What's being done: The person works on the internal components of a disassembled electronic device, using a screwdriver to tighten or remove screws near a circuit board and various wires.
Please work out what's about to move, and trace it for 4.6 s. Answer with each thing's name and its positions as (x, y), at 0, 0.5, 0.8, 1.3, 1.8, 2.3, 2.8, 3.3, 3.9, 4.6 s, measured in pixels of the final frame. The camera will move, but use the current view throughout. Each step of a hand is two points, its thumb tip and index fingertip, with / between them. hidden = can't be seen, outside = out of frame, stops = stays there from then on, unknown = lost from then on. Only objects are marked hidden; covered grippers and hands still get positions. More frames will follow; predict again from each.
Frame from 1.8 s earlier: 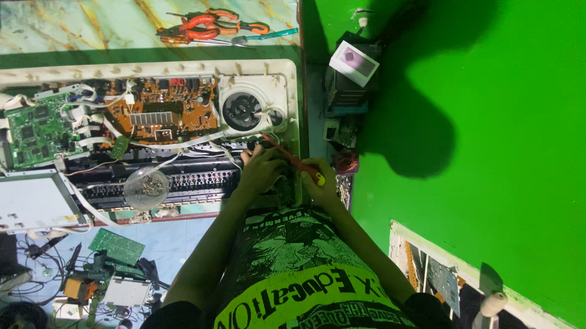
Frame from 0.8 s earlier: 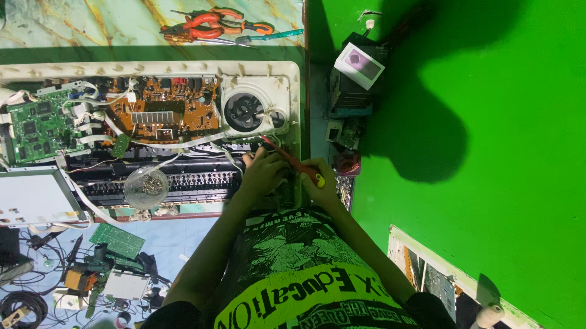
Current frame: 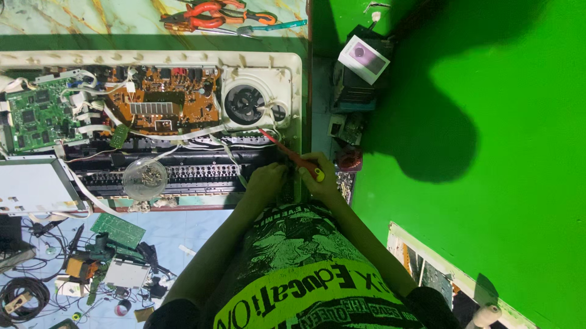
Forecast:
red screwdriver with yellow cap: (294, 156) (292, 157) (292, 162) stops

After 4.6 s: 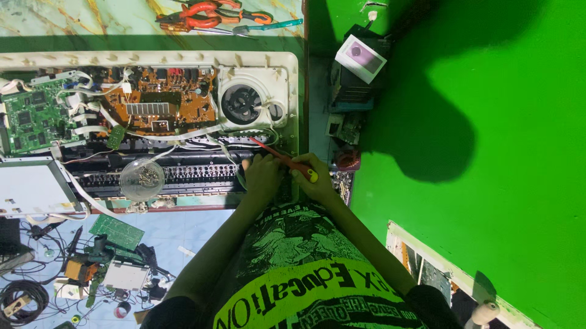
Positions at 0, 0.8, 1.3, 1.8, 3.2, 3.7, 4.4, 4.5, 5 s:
red screwdriver with yellow cap: (287, 162) (286, 161) (285, 161) (285, 161) (284, 163) (289, 162) (302, 160) stops
left hand: (282, 171)/(281, 165) (283, 170)/(280, 168) (283, 171)/(278, 171) (283, 168)/(281, 166) (284, 166)/(284, 163) (283, 169)/(282, 162) (285, 163)/(291, 149) (289, 167)/(293, 151) (289, 166)/(294, 154)

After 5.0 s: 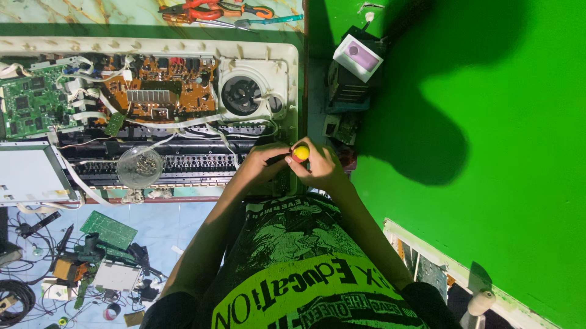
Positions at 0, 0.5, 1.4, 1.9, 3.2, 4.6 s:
red screwdriver with yellow cap: (298, 155) (297, 156) (297, 157) (293, 155) (288, 163) (285, 165)
left hand: (286, 162)/(292, 151) (286, 163)/(293, 150) (281, 166)/(290, 152) (284, 164)/(295, 150) (284, 167)/(289, 153) (278, 171)/(280, 156)
right hand: (288, 161)/(297, 151) (286, 161)/(294, 153) (285, 162)/(293, 153) (292, 161)/(292, 140) (283, 167)/(280, 152) (288, 166)/(279, 156)

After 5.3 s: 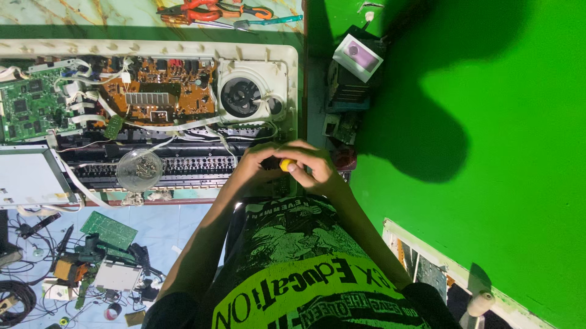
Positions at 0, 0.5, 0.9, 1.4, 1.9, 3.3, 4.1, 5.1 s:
left hand: (279, 161)/(283, 149) (281, 170)/(281, 154) (282, 170)/(283, 155) (279, 171)/(281, 153) (280, 172)/(281, 156) (283, 168)/(284, 151) (278, 167)/(278, 152) (274, 172)/(275, 157)

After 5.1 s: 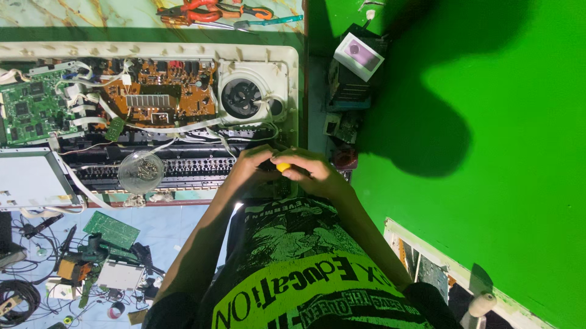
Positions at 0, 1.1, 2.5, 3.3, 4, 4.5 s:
red screwdriver with yellow cap: (283, 167) (289, 163) (292, 154) (290, 149) (283, 165) (258, 170)
left hand: (274, 174)/(275, 158) (276, 174)/(280, 155) (287, 160)/(284, 139) (285, 164)/(287, 153) (267, 187)/(266, 174) (229, 194)/(225, 182)
right hand: (284, 175)/(275, 160) (281, 172)/(294, 156) (281, 161)/(288, 141) (287, 168)/(288, 154) (287, 178)/(289, 168) (265, 183)/(265, 173)

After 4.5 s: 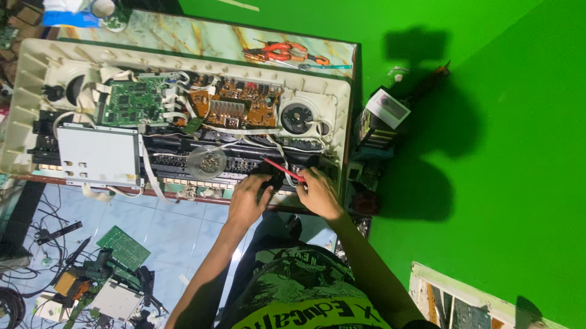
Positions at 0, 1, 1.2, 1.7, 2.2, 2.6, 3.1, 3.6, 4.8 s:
red screwdriver with yellow cap: (294, 176) hidden hidden (282, 187) stops
left hand: (270, 189)/(268, 178) (259, 177)/(260, 166) (253, 175)/(254, 165) (225, 166)/(226, 158) (190, 174)/(190, 166) (184, 176)/(186, 169) (191, 179)/(190, 174) (191, 180)/(193, 174) (188, 179)/(192, 165)
right hand: (300, 185)/(301, 177) (283, 178)/(282, 169) (274, 182)/(273, 167) (244, 168)/(245, 158) (215, 174)/(215, 167) (214, 177)/(215, 170) (216, 181)/(217, 179) (215, 185)/(217, 182) (206, 179)/(211, 174)

